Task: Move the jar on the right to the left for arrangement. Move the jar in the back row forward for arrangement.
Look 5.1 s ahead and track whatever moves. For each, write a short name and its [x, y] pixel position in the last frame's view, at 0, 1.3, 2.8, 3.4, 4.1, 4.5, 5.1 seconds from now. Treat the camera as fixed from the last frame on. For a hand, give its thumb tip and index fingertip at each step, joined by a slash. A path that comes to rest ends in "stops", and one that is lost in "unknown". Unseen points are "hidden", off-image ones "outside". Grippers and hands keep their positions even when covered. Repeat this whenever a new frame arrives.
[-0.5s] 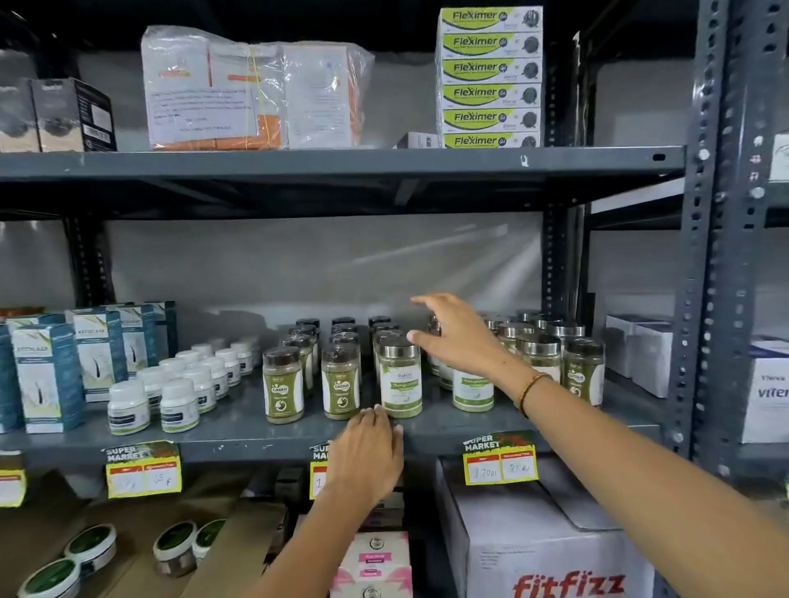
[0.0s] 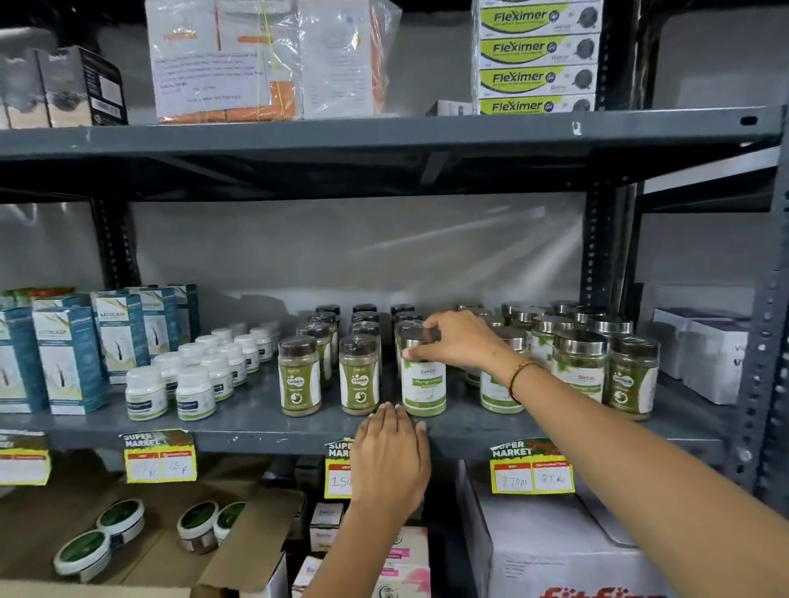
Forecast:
silver-lidded jar with white and green label: [423, 371] [686, 382] stops
dark-lidded jar with olive green label: [632, 376] [632, 376] [621, 373] [585, 266] [422, 366] stops
left hand: [418, 422]/[398, 402] [417, 429]/[397, 421] [421, 436]/[394, 432] [422, 430]/[399, 425] [420, 428]/[399, 418] stops
right hand: [402, 352]/[431, 347] [642, 342]/[722, 333] [621, 374]/[597, 332] [583, 283]/[573, 229] [415, 370]/[407, 328] [414, 368]/[401, 330] [487, 304]/[486, 288]

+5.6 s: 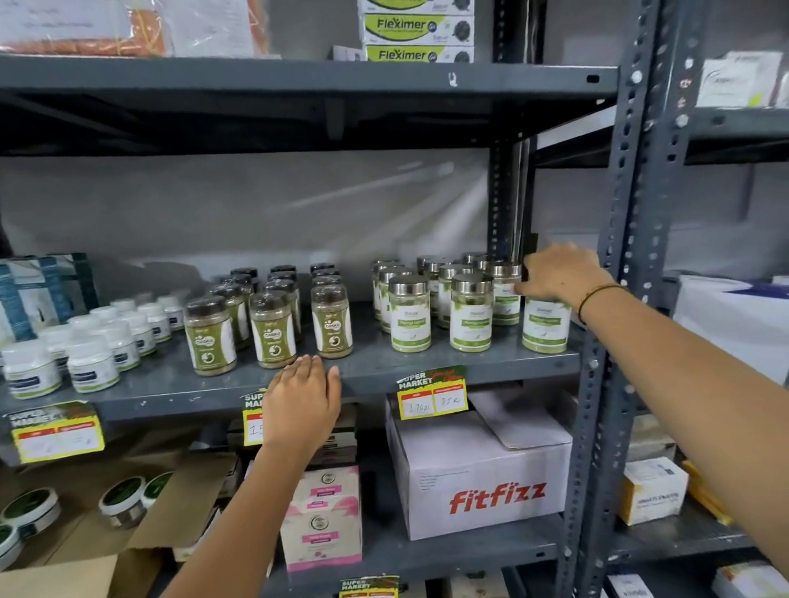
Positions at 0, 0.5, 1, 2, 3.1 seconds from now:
silver-lidded jar with white and green label: [546, 316] [535, 311] stops
right hand: [513, 285]/[535, 275] [517, 293]/[524, 278] [513, 291]/[516, 263] [454, 298]/[464, 263] [319, 318]/[323, 282]

